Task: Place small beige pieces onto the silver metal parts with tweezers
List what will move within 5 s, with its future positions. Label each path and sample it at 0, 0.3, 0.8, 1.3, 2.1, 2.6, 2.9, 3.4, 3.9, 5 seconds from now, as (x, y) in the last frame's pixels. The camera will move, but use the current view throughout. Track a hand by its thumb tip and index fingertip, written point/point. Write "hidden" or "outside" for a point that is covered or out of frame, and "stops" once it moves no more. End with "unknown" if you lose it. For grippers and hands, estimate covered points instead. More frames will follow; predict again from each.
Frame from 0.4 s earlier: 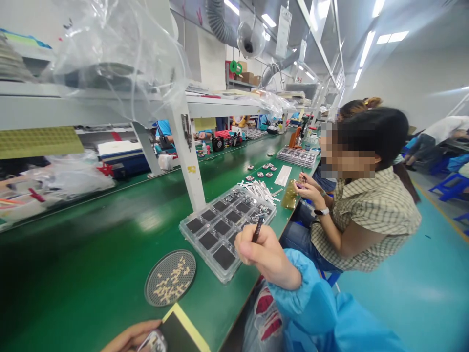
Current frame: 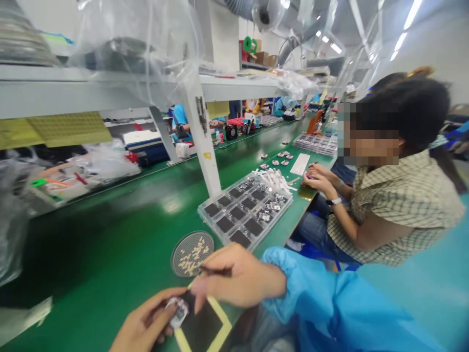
black tweezers: (214, 272) (261, 246) (273, 228) (267, 211) (264, 208) (209, 290) (200, 284) (200, 280) (196, 281) (194, 277)
small silver and purple housing: hidden (169, 311) (169, 303) (164, 306) (174, 312) (175, 306) (175, 304) (176, 302) stops
small black and silver insert: (259, 215) (259, 215) (259, 215) (259, 215) (261, 213) (181, 323) (170, 318) (170, 312) (169, 312) (170, 308)
right hand: (188, 290)/(198, 309) (255, 231)/(252, 266) (265, 224)/(258, 235) (263, 216)/(262, 212) (262, 214)/(264, 213) (190, 314)/(199, 317) (180, 303)/(195, 307) (180, 296)/(200, 303) (173, 310)/(183, 289) (170, 305)/(184, 294)

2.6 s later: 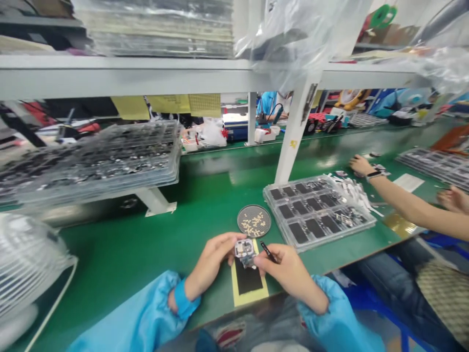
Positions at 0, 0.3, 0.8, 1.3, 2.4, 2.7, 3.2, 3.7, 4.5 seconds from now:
black tweezers: (269, 253) (263, 245) (264, 241) (260, 240) (259, 237) (259, 238) (258, 239) (264, 234) (260, 218)
small silver and purple housing: (244, 247) (245, 246) (245, 245) (245, 245) (245, 244) (245, 245) (243, 246) (243, 246) (236, 238)
small black and silver insert: (248, 260) (244, 252) (244, 249) (244, 248) (243, 246) (244, 248) (243, 248) (244, 249) (237, 240)
left hand: (238, 237)/(247, 238) (241, 245)/(247, 237) (246, 251)/(249, 235) (248, 253)/(248, 237) (247, 248)/(249, 236) (245, 249)/(249, 242) (243, 249)/(248, 240) (241, 249)/(248, 240) (232, 241)/(238, 231)
right hand: (254, 259)/(256, 266) (249, 247)/(254, 258) (250, 243)/(258, 257) (244, 249)/(249, 240) (242, 244)/(248, 244) (241, 247)/(251, 249) (242, 247)/(248, 243) (253, 238)/(251, 238) (254, 223)/(254, 227)

